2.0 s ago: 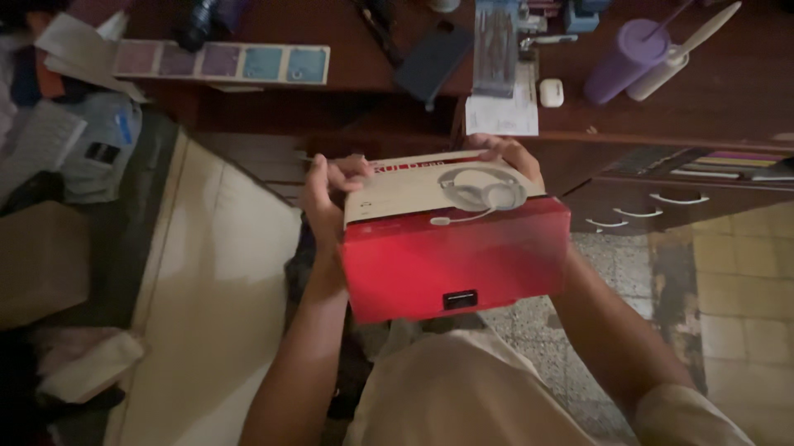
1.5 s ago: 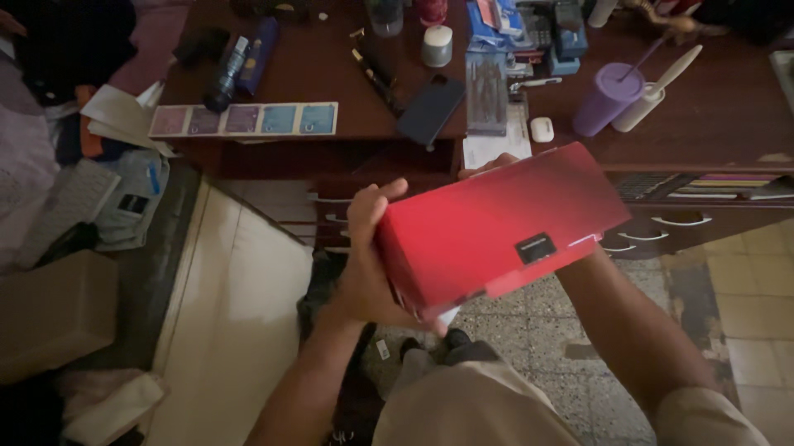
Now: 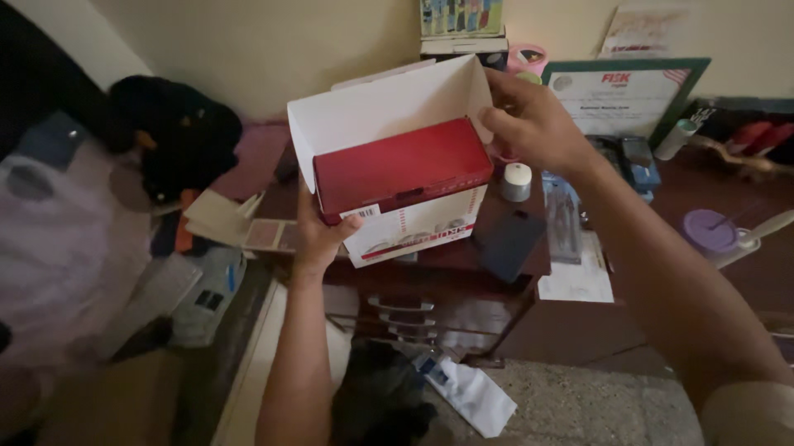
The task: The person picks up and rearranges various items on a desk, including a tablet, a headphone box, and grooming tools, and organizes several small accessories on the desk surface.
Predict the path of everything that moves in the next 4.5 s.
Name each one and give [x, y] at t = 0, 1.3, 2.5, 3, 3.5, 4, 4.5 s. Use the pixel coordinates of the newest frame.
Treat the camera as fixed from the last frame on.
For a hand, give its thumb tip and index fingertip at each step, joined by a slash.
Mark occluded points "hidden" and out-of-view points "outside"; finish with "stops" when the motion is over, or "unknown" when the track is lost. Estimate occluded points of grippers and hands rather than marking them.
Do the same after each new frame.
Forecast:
red and white headphone box: [395, 167] [350, 159] [316, 214] [329, 285] outside hidden [581, 382]
left hand: [359, 217]/[323, 159] [365, 205]/[312, 135] [329, 214]/[308, 170] [350, 264]/[312, 192] [473, 362]/[402, 260] outside/[510, 419] [504, 374]/[565, 427]
right hand: [485, 115]/[469, 75] [512, 79]/[501, 55] [471, 189]/[475, 142] [503, 213]/[495, 165] [638, 290]/[625, 241] [705, 362]/[684, 332] [613, 190]/[550, 190]

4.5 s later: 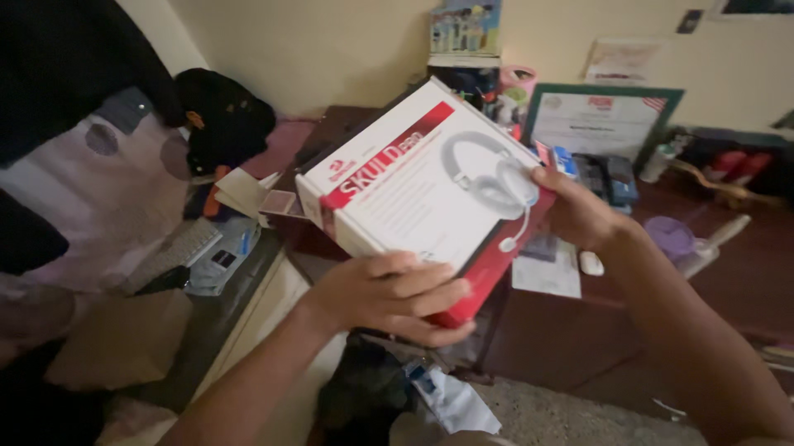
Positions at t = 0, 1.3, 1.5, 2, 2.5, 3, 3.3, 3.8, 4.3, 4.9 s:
red and white headphone box: [428, 198] [346, 46] [346, 50] [347, 61] [337, 59] stops
black comb with gold label: [374, 137] [374, 137] [374, 137] [374, 137] [374, 126] [376, 99] [382, 149] [377, 184] stops
clear plastic cup with green and black combs: [458, 116] [458, 116] [458, 116] [458, 116] [458, 116] [458, 116] [458, 116] [458, 116] [463, 115] [420, 82]
left hand: [431, 287]/[462, 316] [332, 83]/[331, 75] [330, 83]/[325, 74] [330, 98]/[325, 91] [323, 117]/[314, 100] [319, 121]/[321, 109] [284, 139]/[286, 132] [312, 176]/[312, 162] [461, 144]/[438, 100] [431, 100]/[405, 68]
right hand: [545, 166]/[505, 172] [385, 94]/[396, 73] [383, 95]/[395, 74] [382, 106]/[398, 91] [394, 132]/[399, 122] [385, 95]/[385, 78] [408, 134]/[411, 120] [405, 162]/[404, 148] [463, 120]/[474, 84] [465, 119]/[482, 83]

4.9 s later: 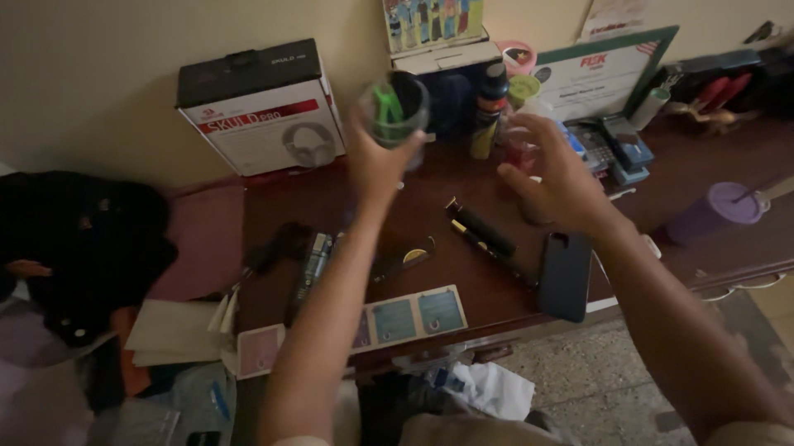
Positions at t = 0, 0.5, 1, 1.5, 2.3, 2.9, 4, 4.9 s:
black comb with gold label: [403, 260] [403, 260] [403, 260] [402, 257] [380, 212] [287, 173] [288, 162] [288, 162]
clear plastic cup with green and black combs: [395, 114] [369, 112] [362, 120] stops
slim dark blue box: [339, 248] [339, 248] [339, 248] [339, 248] [339, 248] [339, 248] [320, 193] [293, 171]
left hand: [424, 138]/[368, 101] [396, 127]/[343, 104] [399, 204]/[360, 169] [388, 278]/[376, 254] [363, 255]/[337, 227] [323, 298]/[308, 284] [315, 294]/[298, 282] [263, 190]/[248, 171]
right hand: [505, 170]/[518, 116] [495, 190]/[499, 159] [480, 232]/[492, 218] [437, 253]/[431, 223] [406, 200]/[389, 165] [317, 163]/[319, 149] [368, 196]/[347, 177] [340, 175]/[336, 155]

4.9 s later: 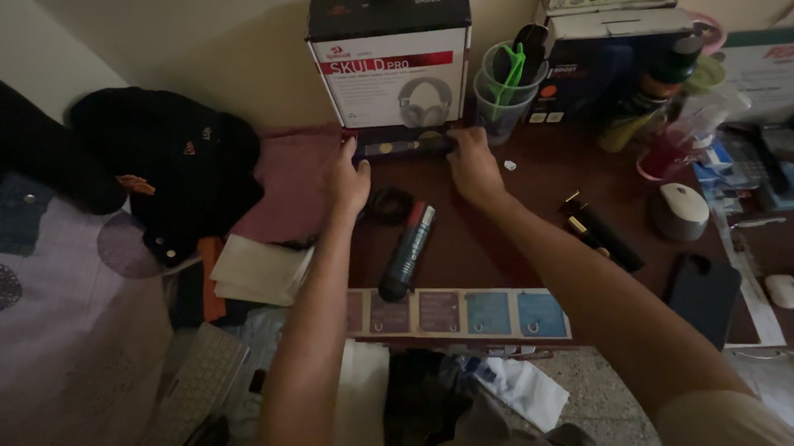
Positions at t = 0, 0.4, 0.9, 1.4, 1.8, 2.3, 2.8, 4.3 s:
dark spray can with red band: [407, 251] [407, 251] [403, 284] [482, 197] [581, 151] [599, 111] [585, 112] [591, 108]
small white scrap: [510, 165] [510, 165] [510, 165] [510, 165] [510, 165] [510, 165] [502, 171] [493, 293]
left hand: [364, 161]/[352, 140] [353, 157]/[345, 135] [409, 319]/[388, 268] [482, 239]/[460, 177] [582, 186]/[575, 144] [515, 179]/[519, 155] [494, 177]/[500, 148] [494, 294]/[493, 293]
right hand: [450, 158]/[451, 136] [454, 157]/[455, 132] [430, 262]/[403, 247] [472, 230]/[479, 164] [577, 158]/[592, 109] [610, 110]/[600, 70] [608, 101]/[588, 69] [604, 252]/[614, 237]

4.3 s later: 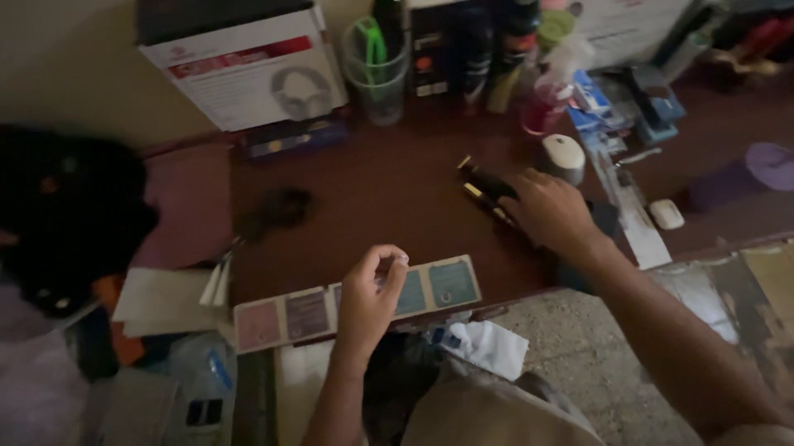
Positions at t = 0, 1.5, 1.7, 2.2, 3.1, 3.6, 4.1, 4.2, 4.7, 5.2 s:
small white scrap: [403, 259] [231, 193] [235, 197] [248, 211] [380, 211] [444, 210] [439, 209] [439, 209] [441, 216] [443, 222]
black and gold hair trimmer: [489, 183] [301, 161] stops
slim black pen-shaped tool with gold tip: [494, 208] [481, 205] [475, 194] [282, 129] [295, 149] stops
black charger with coiled cable: [275, 212] [271, 209] [282, 204] [277, 224] [377, 212] [443, 182] [427, 138] [430, 136] [424, 142] [424, 142]
small white and grey rounded device: [561, 157] [561, 157] [561, 157] [561, 157] [561, 157] [561, 157] [561, 157] [561, 157] [559, 153] [406, 146]
left hand: [404, 260]/[405, 259] [264, 208]/[240, 197] [278, 201]/[258, 195] [267, 224]/[251, 216] [371, 208]/[360, 197] [438, 219]/[425, 193] [426, 163]/[406, 131] [425, 169]/[406, 130] [459, 198]/[450, 163] [439, 226]/[437, 222]
right hand: [504, 200]/[511, 184] [502, 224]/[508, 217] [483, 210]/[491, 191] [306, 127]/[297, 119] [395, 218]/[388, 182] [467, 172]/[462, 158] [457, 129]/[457, 117] [463, 133]/[461, 114] [544, 167]/[577, 136] [398, 164]/[422, 133]

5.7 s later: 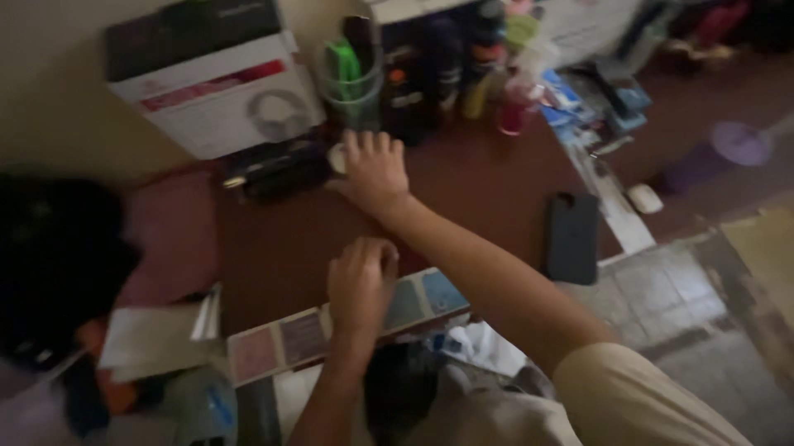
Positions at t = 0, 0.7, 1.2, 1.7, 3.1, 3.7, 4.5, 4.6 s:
small white scrap: [424, 240] [416, 251] [371, 298] [404, 300] [407, 364] hidden hidden hidden
dark blue phone case: [572, 238] [552, 228] [455, 185] [465, 177] hidden hidden hidden hidden
black pouch: hidden hidden hidden hidden [114, 431] [114, 431] [157, 403] [196, 376]
left hand: [393, 256]/[389, 253] [421, 256]/[422, 245] [380, 302]/[377, 291] [413, 315]/[400, 299] [414, 390]/[406, 378] outside outside outside
right hand: [336, 184]/[357, 135] [529, 246]/[576, 197] [475, 197]/[448, 167] [473, 241]/[464, 218] [421, 387]/[410, 368] outside outside outside

